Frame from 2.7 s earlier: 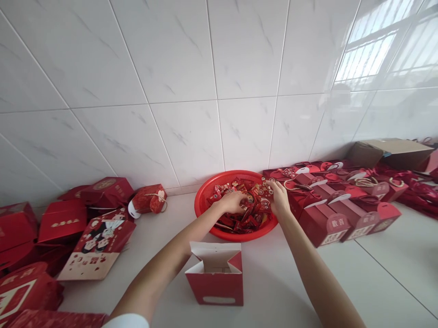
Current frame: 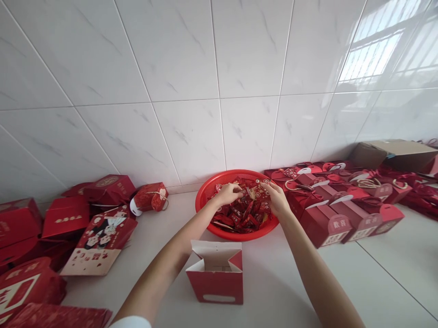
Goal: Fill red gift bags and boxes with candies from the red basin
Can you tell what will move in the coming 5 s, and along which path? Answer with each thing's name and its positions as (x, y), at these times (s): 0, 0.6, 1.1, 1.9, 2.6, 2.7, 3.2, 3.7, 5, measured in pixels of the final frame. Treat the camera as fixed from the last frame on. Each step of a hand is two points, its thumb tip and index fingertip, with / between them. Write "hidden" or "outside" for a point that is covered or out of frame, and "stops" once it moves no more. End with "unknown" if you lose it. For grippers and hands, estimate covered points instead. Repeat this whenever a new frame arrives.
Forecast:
left hand: (243, 196)/(243, 197) (239, 188)/(242, 186) (236, 208)/(235, 209) (240, 216)/(238, 210) (239, 216)/(237, 210) (239, 216)/(237, 210) (240, 217)/(237, 210) (240, 217)/(238, 214) (250, 189)/(242, 193)

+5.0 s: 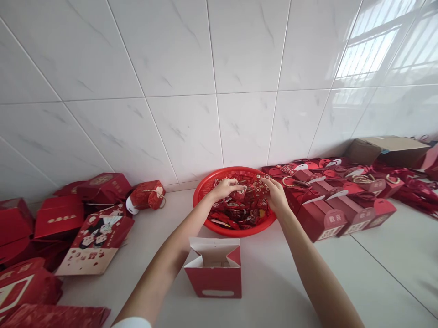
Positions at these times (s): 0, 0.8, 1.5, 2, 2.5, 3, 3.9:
left hand: (247, 185)/(240, 190) (234, 197)/(239, 191) (238, 179)/(236, 181) (242, 216)/(244, 212) (241, 224)/(240, 211) (240, 219)/(240, 211) (242, 213)/(244, 213)

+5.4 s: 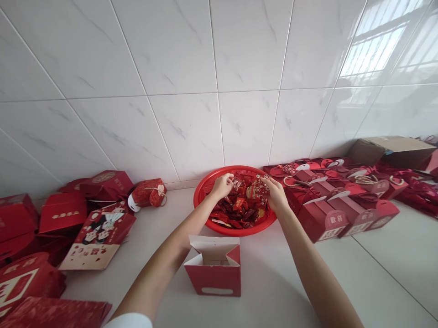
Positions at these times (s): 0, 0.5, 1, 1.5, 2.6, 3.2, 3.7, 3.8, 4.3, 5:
left hand: (230, 184)/(234, 177) (238, 195)/(235, 186) (239, 182)/(243, 180) (248, 192)/(252, 195) (247, 219)/(249, 212) (251, 183)/(240, 191) (247, 176)/(234, 187) (248, 178)/(237, 189) (243, 179)/(240, 188) (239, 209)/(242, 197)
right hand: (260, 178)/(260, 179) (260, 178)/(260, 179) (258, 178)/(258, 179) (256, 182)/(260, 179) (262, 180)/(268, 179) (262, 178)/(267, 178) (255, 182)/(258, 180) stops

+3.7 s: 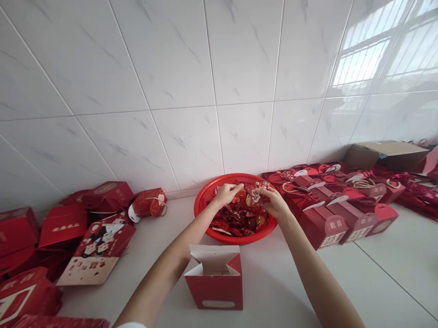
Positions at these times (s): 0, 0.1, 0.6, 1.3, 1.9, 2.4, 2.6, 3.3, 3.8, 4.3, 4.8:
bunch of red wrapped candies: (259, 192) (259, 193) (260, 192) (260, 192) (253, 189) (253, 189) (259, 189) (271, 183) (267, 184) stops
left hand: (246, 184)/(233, 195) (247, 185)/(237, 196) (243, 186)/(240, 195) (239, 216)/(242, 205) (241, 185)/(239, 185) (244, 186)/(241, 182) (239, 191)/(238, 188) (232, 225)/(231, 219) (223, 236)/(221, 228) (233, 234)/(225, 223) (232, 234)/(230, 226)
right hand: (254, 189)/(257, 187) (252, 191)/(256, 189) (253, 190)/(257, 187) (254, 189)/(258, 187) (247, 189)/(250, 186) (249, 189)/(253, 186) (252, 186)/(258, 184) (264, 180)/(270, 179) (259, 183)/(266, 182) (257, 183)/(262, 182) (258, 183)/(262, 181)

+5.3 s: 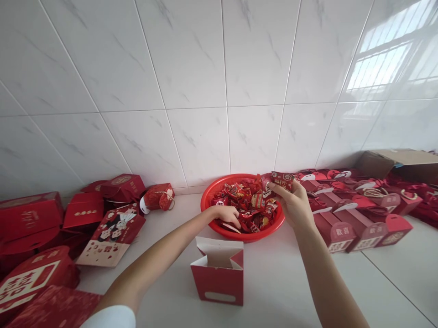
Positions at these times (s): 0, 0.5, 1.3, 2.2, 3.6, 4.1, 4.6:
red gift box with window: (219, 273) (219, 273) (219, 273) (219, 273) (223, 277) (222, 277) (236, 267)
bunch of red wrapped candies: (276, 183) (275, 185) (269, 190) (262, 190) (258, 202) (258, 204) (240, 228)
red candy packet with white pattern: hidden hidden (227, 195) (227, 202) (219, 256) (214, 266) hidden
left hand: (240, 230)/(232, 225) (242, 201)/(238, 207) (237, 191)/(236, 205) (233, 203)/(233, 189) (207, 251)/(226, 249) (208, 251)/(211, 253) (222, 241)/(229, 239)
right hand: (269, 182)/(272, 180) (268, 183)/(275, 183) (263, 186)/(269, 188) (257, 190)/(266, 193) (249, 206)/(250, 198) (249, 207)/(250, 195) (236, 228)/(231, 214)

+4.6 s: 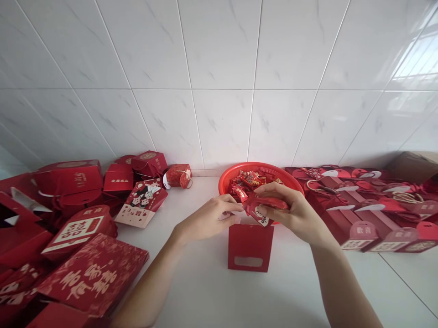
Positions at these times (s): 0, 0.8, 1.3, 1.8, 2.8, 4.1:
bunch of red wrapped candies: (264, 208) (273, 201) (260, 216) (252, 231) hidden hidden
left hand: (242, 218)/(247, 218) (246, 232)/(249, 211) (247, 235)/(253, 211) (245, 237)/(251, 213) (239, 215)/(244, 221) (242, 216)/(243, 208)
right hand: (260, 207)/(255, 194) (259, 201)/(266, 200) (249, 220)/(254, 225) (254, 231)/(259, 235) (265, 219)/(269, 224) (261, 221)/(263, 222)

